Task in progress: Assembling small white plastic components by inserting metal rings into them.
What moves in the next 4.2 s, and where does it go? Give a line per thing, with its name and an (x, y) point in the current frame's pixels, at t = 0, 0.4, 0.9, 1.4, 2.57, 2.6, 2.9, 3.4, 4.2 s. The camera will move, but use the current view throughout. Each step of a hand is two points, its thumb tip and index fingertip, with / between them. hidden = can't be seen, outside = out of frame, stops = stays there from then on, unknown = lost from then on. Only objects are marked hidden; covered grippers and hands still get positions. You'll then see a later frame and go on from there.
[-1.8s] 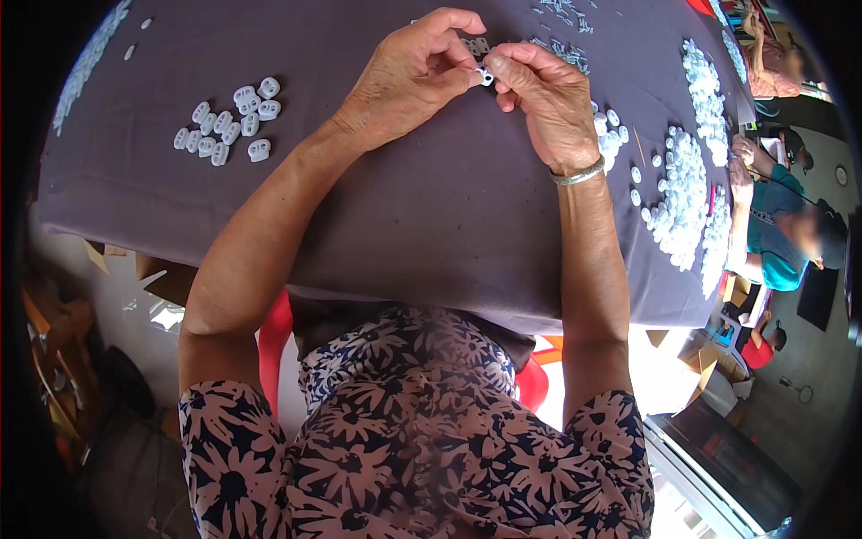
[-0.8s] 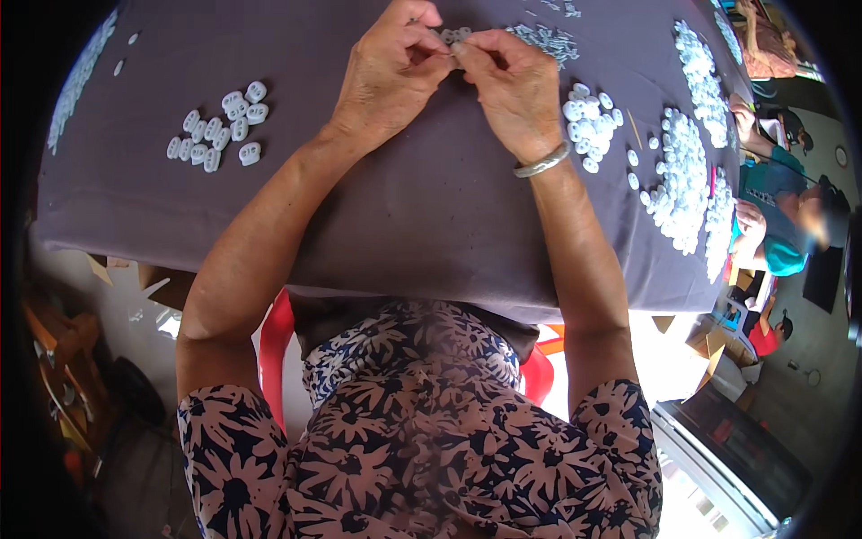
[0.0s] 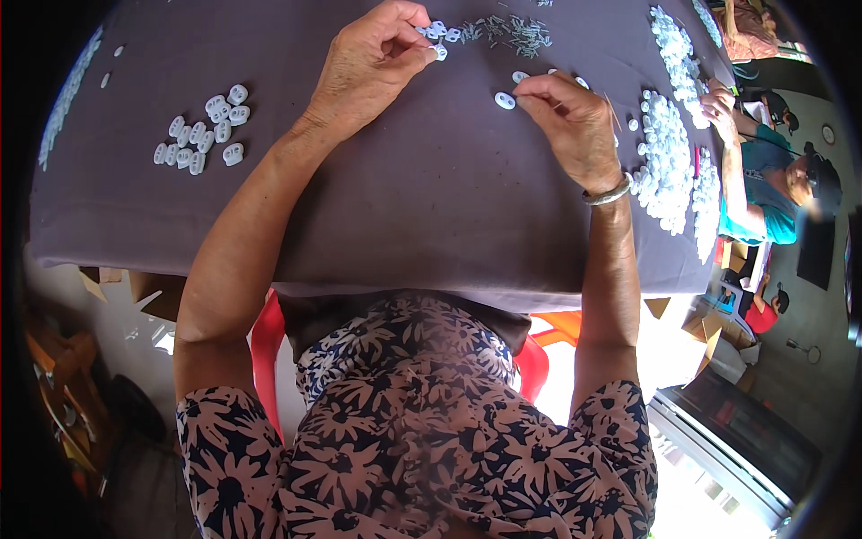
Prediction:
white plastic two-hole insert: (439, 53) (442, 56) (442, 58) (445, 66) (450, 67) (452, 67) (448, 72) (443, 73) (453, 68)
white oval plastic shell: (505, 100) (502, 103) (472, 33) (453, 43) (448, 56) (449, 56) (450, 63) (448, 64) (457, 59)
left hand: (430, 52)/(428, 29) (435, 56)/(432, 34) (435, 57)/(436, 31) (435, 65)/(442, 31) (437, 65)/(426, 25) (437, 66)/(424, 26) (437, 70)/(440, 34) (441, 53)/(445, 21) (443, 51)/(453, 29)
right hand: (522, 98)/(522, 88) (509, 112)/(504, 98) (482, 35)/(465, 32) (464, 39)/(454, 36) (447, 79)/(440, 47) (447, 80)/(440, 48) (448, 83)/(444, 51) (443, 82)/(446, 47) (447, 71)/(458, 40)

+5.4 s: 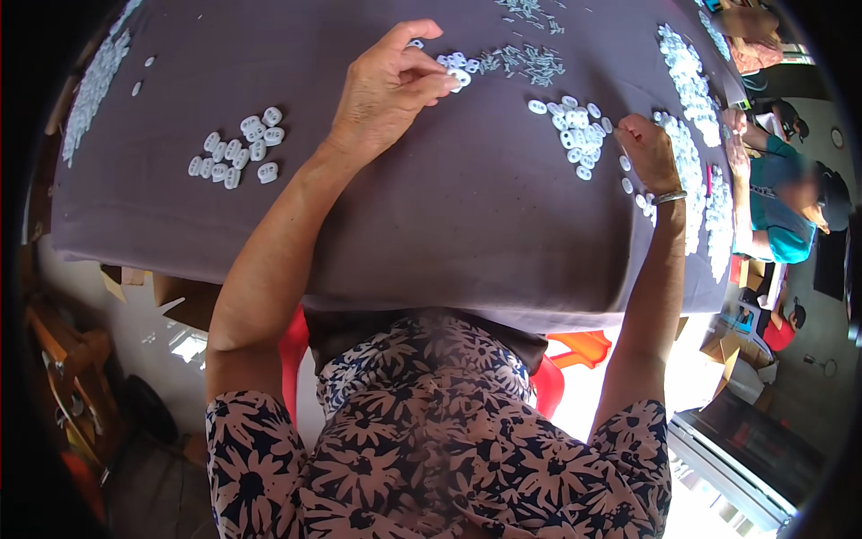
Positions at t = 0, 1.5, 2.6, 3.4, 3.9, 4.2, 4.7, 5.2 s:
white oval plastic shell: (459, 78) (461, 87) (458, 84) (458, 89) (447, 90) (454, 80) stops
left hand: (457, 79)/(444, 37) (461, 84)/(437, 36) (468, 81)/(455, 39) (464, 82)/(444, 26) (462, 83)/(448, 25) (463, 76)/(419, 23) (460, 84)/(422, 17) (458, 80)/(415, 23)
right hand: (620, 130)/(624, 129) (470, 81)/(460, 69) (428, 65)/(432, 57) (441, 64)/(455, 52) (429, 65)/(429, 59) (452, 66)/(450, 66) (466, 71)/(458, 66) (466, 68)/(460, 68)

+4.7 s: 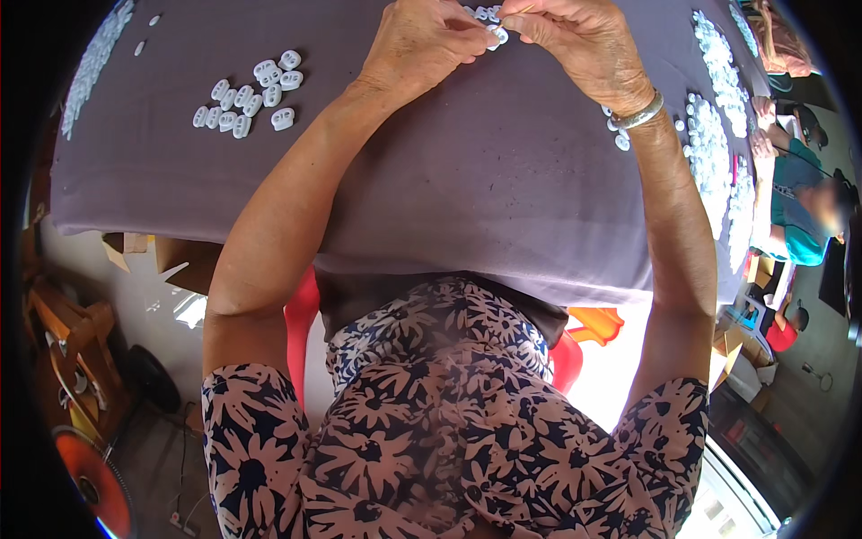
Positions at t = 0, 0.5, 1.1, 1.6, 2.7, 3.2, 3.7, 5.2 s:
white plastic two-hole insert: hidden hidden hidden (508, 49) (510, 49) (511, 52) (510, 54) (517, 82)
white oval plastic shell: (498, 35) (501, 38) (507, 38) (512, 39) stops
left hand: (508, 36)/outside (503, 34)/outside (498, 39)/(487, 34) (506, 39)/outside (504, 48)/(499, 3) (505, 52)/(501, 5) (500, 54)/(503, 6) (504, 29)/(499, 2)
right hand: (517, 23)/(508, 17) (518, 20)/(511, 18) (506, 9)/(509, 19) (559, 99)/(577, 115) (527, 39)/(518, 30) (527, 44)/(518, 33) (534, 43)/(524, 32) (587, 124)/(586, 118)

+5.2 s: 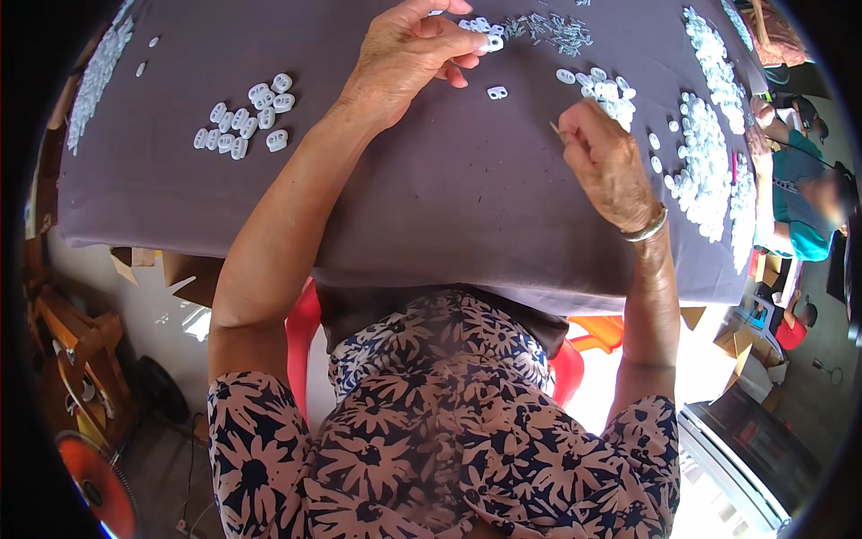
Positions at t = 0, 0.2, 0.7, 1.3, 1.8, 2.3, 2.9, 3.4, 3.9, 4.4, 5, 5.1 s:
white oval plastic shell: (492, 43) (490, 44) (492, 46) (495, 52) (491, 51) (489, 53) (497, 38) (505, 31) (511, 36) (411, 54) stops
wooden toothpick: (558, 131) (539, 81) (510, 60) (507, 61) (496, 61) (487, 76) (533, 100) stops
left hand: (482, 40)/(476, 13) (485, 41)/(474, 14) (484, 40)/(471, 11) (491, 46)/(473, 14) (489, 49)/(474, 16) (487, 51)/(477, 19) (485, 37)/(482, 13) (492, 29)/(491, 12) (491, 28)/(490, 16) (417, 27)/(415, 25) (491, 74)/(505, 39) (492, 74)/(502, 34)
right hand: (575, 131)/(573, 124) (551, 85)/(550, 88) (520, 65)/(523, 63) (513, 66)/(515, 61) (499, 68)/(496, 62) (495, 81)/(494, 75) (503, 72)/(509, 58) (501, 49)/(488, 57) (517, 58)/(503, 63) (501, 95)/(504, 83) (508, 74)/(505, 67) (506, 73)/(500, 62)

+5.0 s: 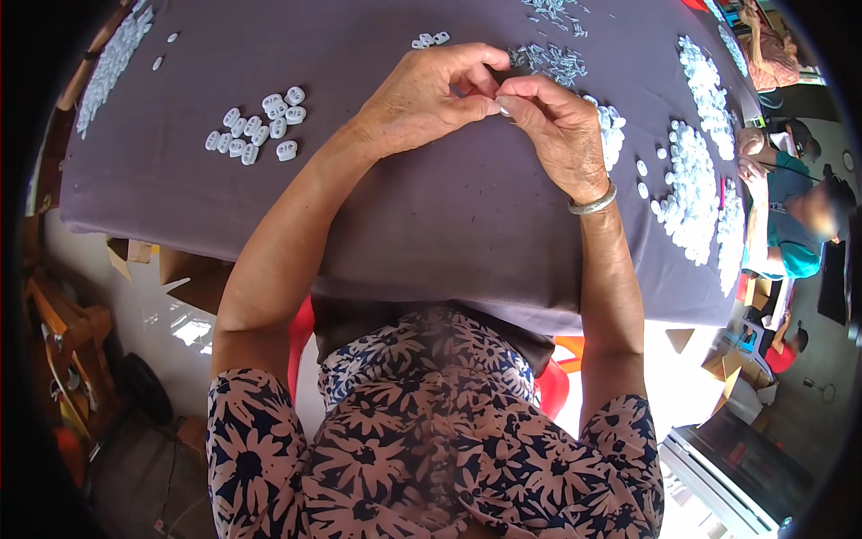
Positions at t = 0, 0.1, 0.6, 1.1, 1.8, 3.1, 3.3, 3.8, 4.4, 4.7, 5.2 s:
white plastic two-hole insert: (504, 109) (501, 105) (491, 68) (476, 50) (492, 89) (490, 84) (480, 70) (391, 10) (436, 36) (475, 83) (482, 92)
white oval plastic shell: (417, 77) (417, 77) (417, 77) (417, 77) (417, 77) (417, 77) (417, 77) (417, 77) (441, 97) (498, 65) (492, 73)
small metal spring: (475, 99) (475, 99) (475, 99) (481, 90) (490, 77) (495, 74) (461, 47) (387, 0) (430, 25) (472, 71) (480, 80)
left hand: (491, 101)/(505, 68) (492, 100)/(503, 63) (486, 65)/(489, 36) (468, 48)/(466, 18) (490, 88)/(483, 56) (487, 82)/(465, 56) (479, 58)/(460, 31) (388, 17)/(371, 0) (427, 38)/(413, 16) (467, 78)/(458, 49) (476, 89)/(465, 53)
right hand: (507, 102)/(504, 94) (505, 100)/(499, 89) (514, 79)/(507, 72) (476, 102)/(482, 96) (500, 70)/(507, 52) (500, 63)/(493, 55) (516, 53)/(502, 56) (451, 77)/(447, 71) (441, 97)/(440, 85) (503, 62)/(498, 54) (497, 67)/(489, 61)

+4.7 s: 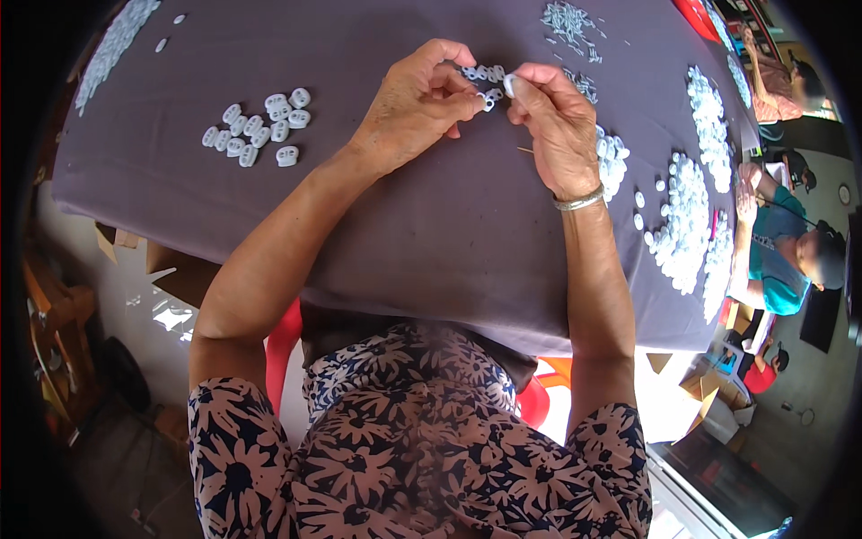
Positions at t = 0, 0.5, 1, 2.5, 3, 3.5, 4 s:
white plastic two-hole insert: (486, 102) (492, 113) (492, 111) (496, 114) (496, 124) hidden hidden
white oval plastic shell: (510, 85) (504, 93) hidden (499, 105) (499, 115) (490, 130) (484, 115)
left hand: (480, 97)/(474, 65) (488, 110)/(480, 70) (488, 110)/(482, 70) (492, 103)/(495, 90) (491, 114)/(501, 89) (487, 121)/(513, 104) (469, 98)/(496, 81)

